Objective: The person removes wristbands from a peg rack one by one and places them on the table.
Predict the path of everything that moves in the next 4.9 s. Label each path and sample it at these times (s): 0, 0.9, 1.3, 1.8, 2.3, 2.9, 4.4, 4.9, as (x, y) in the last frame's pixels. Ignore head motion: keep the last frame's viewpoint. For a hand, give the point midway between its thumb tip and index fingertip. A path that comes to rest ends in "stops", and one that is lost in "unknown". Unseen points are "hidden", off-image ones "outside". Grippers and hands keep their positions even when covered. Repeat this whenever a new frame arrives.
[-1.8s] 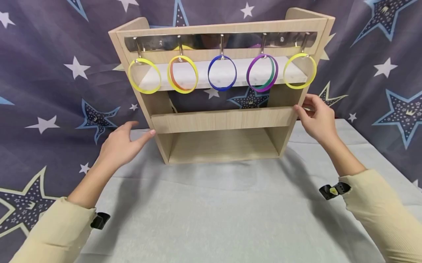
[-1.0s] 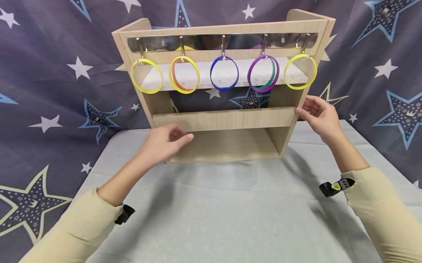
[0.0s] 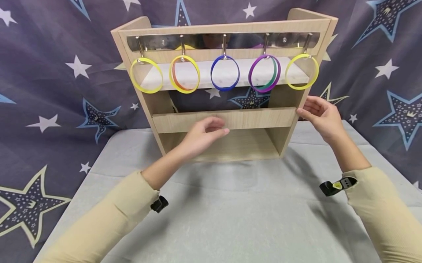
yellow wristband: (302, 72) (302, 72) (302, 72) (302, 72) (302, 72) (303, 72) (302, 109) (293, 126)
left hand: (221, 127) (243, 117) (257, 113) (273, 99) (287, 90) (292, 86) (285, 109) (277, 123)

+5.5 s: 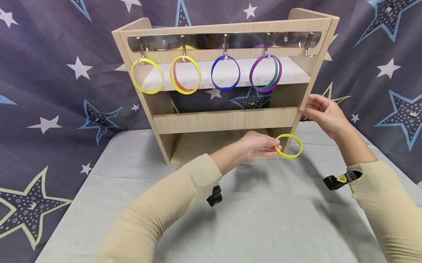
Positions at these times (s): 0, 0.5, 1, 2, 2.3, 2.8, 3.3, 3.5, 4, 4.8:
yellow wristband: (289, 146) (282, 153) (279, 163) (281, 175) stops
left hand: (274, 143) (268, 150) (266, 161) (269, 174) (268, 173) (265, 171) (264, 172) (263, 173) (255, 171) (247, 148)

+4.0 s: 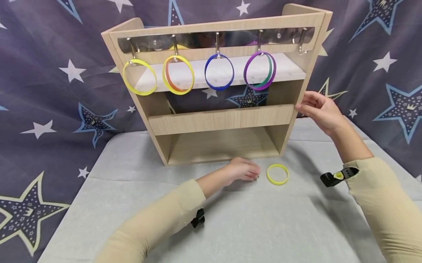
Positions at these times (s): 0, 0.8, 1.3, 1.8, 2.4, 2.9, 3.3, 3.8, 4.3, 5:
purple wristband: (260, 71) (260, 71) (260, 71) (260, 71) (260, 71) (260, 71) (261, 72) (263, 70) (265, 63) (267, 81)
left hand: (253, 170) (243, 147) (241, 130) (247, 118) (248, 101) (243, 89) (247, 86) (250, 84) (251, 76) (247, 86)

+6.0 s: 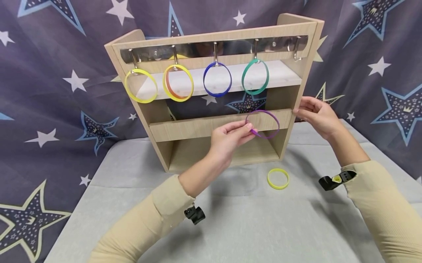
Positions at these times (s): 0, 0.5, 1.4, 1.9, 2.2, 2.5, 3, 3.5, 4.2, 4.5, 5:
purple wristband: (262, 125) (261, 136) (258, 160) (257, 170) (257, 173) (256, 178) (256, 181) stops
left hand: (244, 125) (244, 135) (242, 156) (242, 167) (242, 172) (243, 177) (242, 179) (243, 179) (238, 180) (236, 175) (233, 154)

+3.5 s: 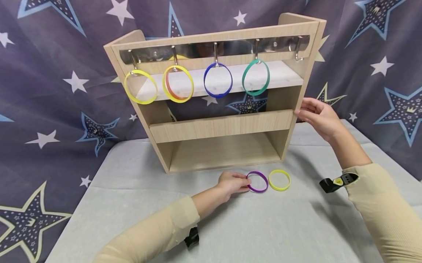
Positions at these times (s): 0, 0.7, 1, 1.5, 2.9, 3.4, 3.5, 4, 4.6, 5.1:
left hand: (244, 181) (239, 181) (237, 176) (234, 155) (241, 101) (245, 96) (246, 96) (249, 93) (250, 86) (248, 85)

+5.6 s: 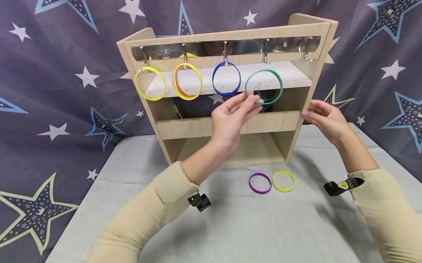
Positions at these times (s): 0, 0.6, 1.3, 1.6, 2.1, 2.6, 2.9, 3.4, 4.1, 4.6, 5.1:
green wristband: (264, 88) (261, 115) (256, 136) (254, 143) (248, 155) (243, 165) (239, 174) (239, 183) stops
left hand: (248, 96) (244, 115) (240, 134) (238, 142) (232, 152) (227, 162) (225, 171) (226, 181) (222, 179) (212, 171) (209, 153)

